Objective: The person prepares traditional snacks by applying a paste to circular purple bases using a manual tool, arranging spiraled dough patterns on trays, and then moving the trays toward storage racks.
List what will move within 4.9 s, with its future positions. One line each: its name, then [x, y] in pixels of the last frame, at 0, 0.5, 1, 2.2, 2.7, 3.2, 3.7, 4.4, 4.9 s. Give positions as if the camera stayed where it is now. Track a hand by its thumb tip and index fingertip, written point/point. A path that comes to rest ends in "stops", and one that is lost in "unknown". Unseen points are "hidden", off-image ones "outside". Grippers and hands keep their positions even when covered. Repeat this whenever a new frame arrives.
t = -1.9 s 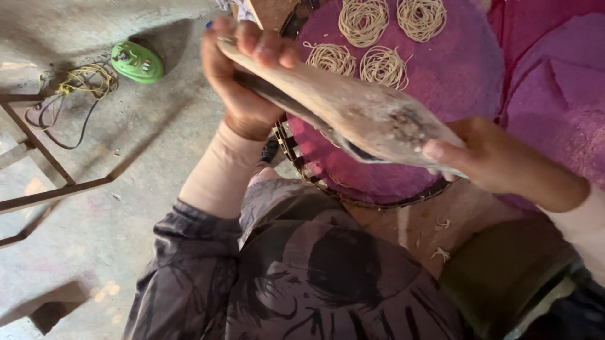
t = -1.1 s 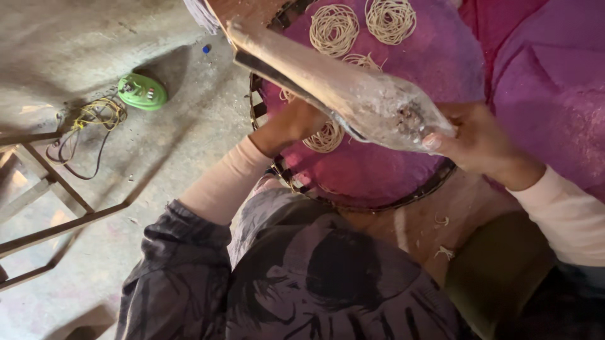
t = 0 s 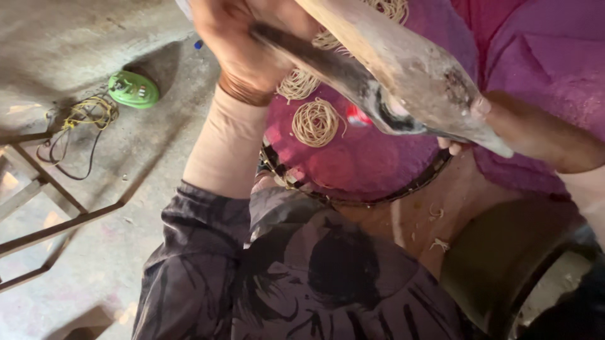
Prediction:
pale wooden press handle with plunger: [416, 76] [402, 110] [393, 106] [412, 93] [407, 87] [433, 68] [408, 154] [552, 169] outside
dark wooden press handle with barrel and red nozzle: [373, 104] [369, 128] [369, 132] [391, 112] [333, 66] [352, 37] [371, 94] [386, 136] [408, 137]
left hand: outside [262, 14]/[280, 58] [236, 2]/[258, 44] outside [389, 86]/[398, 84] [359, 94]/[361, 85] [412, 153]/[446, 115] [358, 170]/[386, 151] [398, 169]/[419, 152]
right hand: [482, 107]/[445, 134] [455, 126]/[451, 154] [450, 130]/[471, 157] [471, 123]/[473, 121] [471, 120]/[473, 117] [495, 109]/[497, 111] [553, 38]/[545, 26] [512, 164]/[574, 126] outside

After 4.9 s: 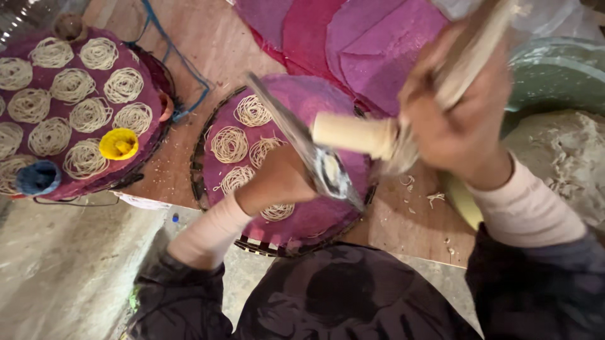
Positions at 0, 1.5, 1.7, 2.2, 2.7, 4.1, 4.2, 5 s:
pale wooden press handle with plunger: [430, 109] [353, 179] [357, 193] [374, 90] [370, 104] [373, 108] [381, 109] [401, 88]
dark wooden press handle with barrel and red nozzle: [321, 165] [257, 139] [284, 149] [375, 146] [367, 153] [386, 159] [396, 156] [407, 153]
long knife with brown handle: hidden outside outside outside outside [561, 210] [571, 218] [503, 182]
portion of beige dough: hidden hidden hidden hidden hidden [474, 183] [476, 181] [440, 142]
left hand: [335, 187]/[335, 168] [289, 142]/[291, 137] [312, 121]/[333, 119] [387, 111]/[387, 88] [397, 112]/[384, 88] [390, 112]/[362, 89] [400, 112]/[373, 89] [429, 98]/[415, 81]
right hand: [423, 77]/[438, 52] [376, 172]/[380, 175] [374, 170]/[371, 141] [460, 162]/[463, 147] [524, 183]/[520, 159] [520, 198]/[491, 187] [535, 207]/[502, 194] [495, 192]/[488, 165]

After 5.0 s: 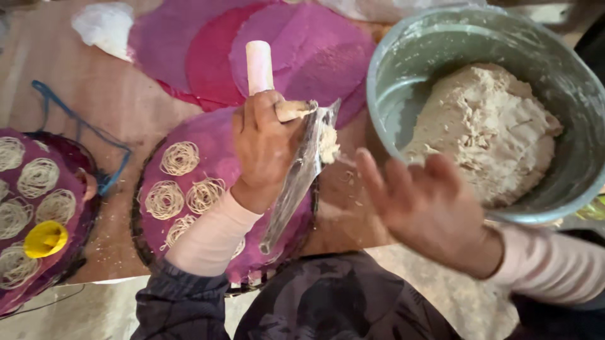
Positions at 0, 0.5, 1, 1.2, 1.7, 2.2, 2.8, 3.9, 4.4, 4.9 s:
pale wooden press handle with plunger: [279, 106] [202, 114] [215, 136] [247, 189] [331, 115] [258, 188] [317, 78] [360, 121] [205, 108] [196, 148]
dark wooden press handle with barrel and red nozzle: [307, 161] [254, 141] [152, 138] [159, 178] [137, 209] [221, 235] [275, 85] [325, 120] [168, 137] [200, 187]
round woven tray with purple liner and dough spirals: [225, 198] [225, 198] [225, 198] [225, 198] [225, 198] [225, 198] [225, 198] [231, 154] stops
long knife with brown handle: [369, 170] [314, 165] [489, 166] [463, 174] [463, 174] [463, 174] [463, 174] [463, 174] [463, 174] hidden
portion of beige dough: [328, 144] [263, 123] [123, 143] [133, 155] [150, 206] hidden hidden hidden hidden hidden
left hand: [308, 106]/[287, 96] [298, 130]/[270, 116] [168, 105]/[155, 99] [203, 135]/[178, 121] [221, 207]/[195, 186] [262, 242]/[250, 224] [125, 286]/[102, 303] [133, 157]/[132, 150] unknown
right hand: [387, 173]/[373, 151] [338, 175]/[339, 157] [521, 185]/[522, 180] [367, 183]/[357, 171] [324, 154]/[309, 138] [281, 235]/[275, 164] [315, 123]/[304, 119] [331, 172]/[322, 149] [223, 136]/[216, 131] [220, 130]/[233, 161]

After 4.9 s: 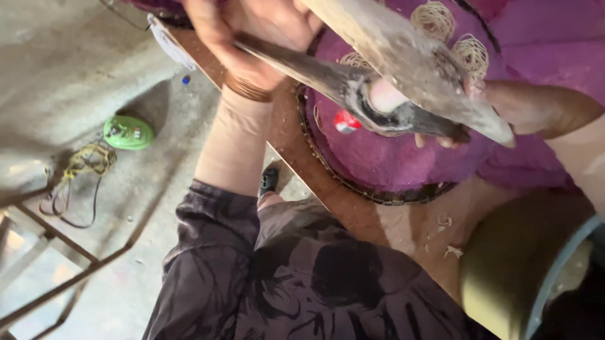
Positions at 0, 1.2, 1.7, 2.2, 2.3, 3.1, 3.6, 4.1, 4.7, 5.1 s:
pale wooden press handle with plunger: [411, 66] [379, 98] [368, 93] [393, 93] [395, 92] [409, 74] [438, 103] [401, 144] [409, 156] [402, 143]
dark wooden press handle with barrel and red nozzle: [364, 99] [354, 126] [347, 124] [365, 115] [367, 114] [375, 91] [400, 123] [381, 166] [388, 180] [340, 138]
right hand: [467, 87]/[413, 113] [438, 113]/[434, 144] [432, 120]/[434, 144] [454, 130]/[438, 131] [455, 131]/[438, 130] [463, 119]/[448, 118] [492, 132]/[442, 146] [455, 156]/[443, 175] [459, 165]/[465, 187] [457, 160]/[472, 170]

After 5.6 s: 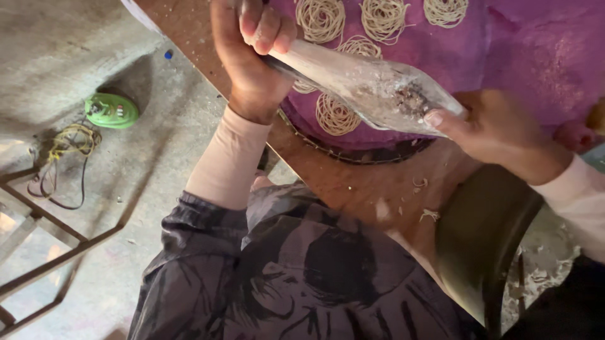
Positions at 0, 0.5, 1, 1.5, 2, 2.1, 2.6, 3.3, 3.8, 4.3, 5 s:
pale wooden press handle with plunger: [369, 90] [375, 94] [387, 72] [386, 66] [166, 43] [151, 60] [117, 68] [127, 49] [177, 60] [321, 146] [456, 72]
dark wooden press handle with barrel and red nozzle: [321, 90] [288, 73] [303, 40] [301, 29] [194, 88] [178, 96] hidden hidden hidden [284, 104] [329, 77]
round woven tray with purple liner and dough spirals: [371, 55] [371, 55] [371, 55] [371, 55] [371, 55] [371, 55] [371, 58] [390, 75] [381, 29] stops
left hand: outside/[244, 25] [376, 88]/[391, 75] [340, 100]/[352, 92] [337, 89]/[348, 52] [212, 60]/[209, 51] [187, 75]/[199, 77] [168, 72]/[172, 64] [171, 58]/[161, 32] [225, 62]/[210, 32] [340, 119]/[350, 103] [303, 109]/[316, 93]
right hand: [435, 117]/[447, 118] [442, 124]/[445, 128] [451, 111]/[452, 100] [457, 106]/[450, 112] outside/[535, 4] [522, 14]/[521, 23] [507, 67]/[489, 69] [458, 157]/[449, 135] [388, 158]/[387, 144] [549, 8]/outside [439, 26]/outside

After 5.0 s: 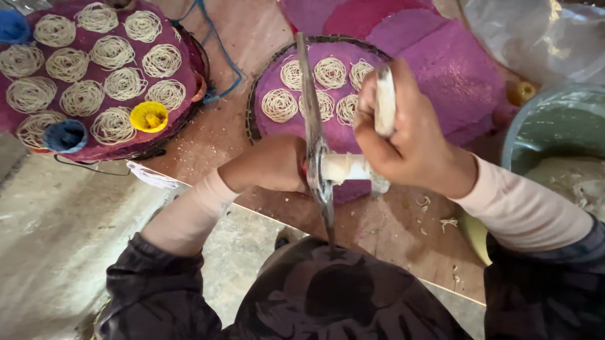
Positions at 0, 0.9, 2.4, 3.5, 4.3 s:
pale wooden press handle with plunger: [383, 132] [440, 89] [369, 109] [454, 109] [507, 120]
dark wooden press handle with barrel and red nozzle: [317, 161] [322, 165] [364, 161] [444, 173] [496, 180]
long knife with brown handle: [568, 249] [568, 249] [568, 249] [599, 264] outside
portion of beige dough: hidden hidden hidden [494, 229] [546, 224]
left hand: [310, 188]/[313, 174] [356, 184]/[354, 149] [392, 139]/[367, 109] [442, 138]/[429, 117] [511, 163]/[497, 118]
right hand: [363, 116]/[373, 94] [583, 65]/[531, 66] [399, 184]/[399, 164] [554, 246]/[545, 241] outside/[594, 291]

